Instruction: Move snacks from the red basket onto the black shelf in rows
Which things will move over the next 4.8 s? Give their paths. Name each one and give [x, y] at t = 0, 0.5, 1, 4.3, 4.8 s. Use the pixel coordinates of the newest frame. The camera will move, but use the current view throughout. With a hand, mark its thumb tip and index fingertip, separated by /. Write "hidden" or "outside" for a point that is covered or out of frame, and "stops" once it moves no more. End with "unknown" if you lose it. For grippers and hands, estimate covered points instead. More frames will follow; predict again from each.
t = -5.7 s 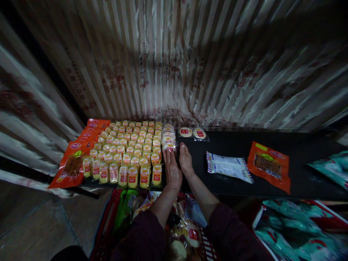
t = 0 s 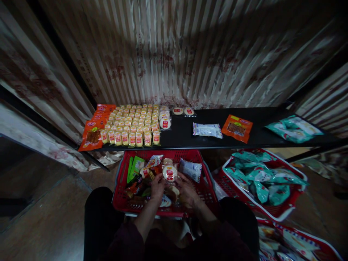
round white cake in clear wrapper with red label: [170, 173] [170, 169] stops
left hand: [167, 176]/[164, 174] [164, 173]/[163, 171] [164, 173]/[162, 170] [161, 171]/[166, 173] [169, 177]/[167, 169]
right hand: [175, 177]/[175, 173] [174, 176]/[175, 167] [174, 173]/[174, 166] [165, 177]/[168, 168] [171, 175]/[168, 171]

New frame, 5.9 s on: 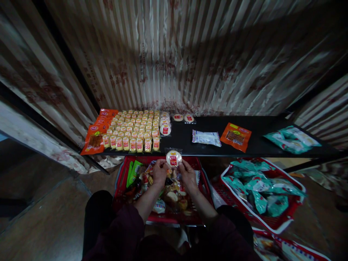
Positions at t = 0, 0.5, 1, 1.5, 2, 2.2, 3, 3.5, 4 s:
round white cake in clear wrapper with red label: [173, 159] [173, 148] [172, 142] [170, 139] [168, 136] [167, 135] stops
left hand: [166, 165]/[166, 162] [166, 154]/[167, 152] [168, 153]/[169, 144] [169, 149]/[168, 141] stops

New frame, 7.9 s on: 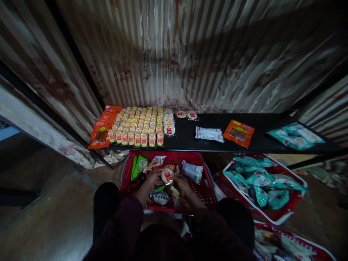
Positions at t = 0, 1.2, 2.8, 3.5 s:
round white cake in clear wrapper with red label: [167, 175] [167, 175] [162, 170] [162, 173]
right hand: [172, 175]/[174, 176] [171, 176]/[171, 176] [165, 177]/[163, 173] [170, 173]/[170, 171]

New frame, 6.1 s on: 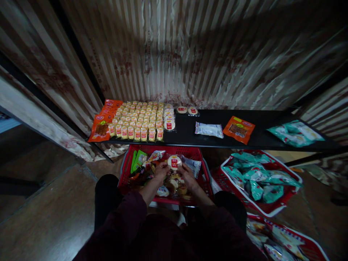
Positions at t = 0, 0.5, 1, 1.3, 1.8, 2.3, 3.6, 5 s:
round white cake in clear wrapper with red label: [174, 162] [176, 158] [177, 146] [177, 139] [176, 131] [173, 129] [171, 129] [170, 127]
left hand: [171, 166]/[169, 165] [171, 163]/[170, 160] [172, 152]/[171, 149] [170, 147]/[170, 142] [171, 141]/[171, 135] [171, 140]/[171, 132] [172, 143]/[173, 132] [166, 149]/[170, 146]

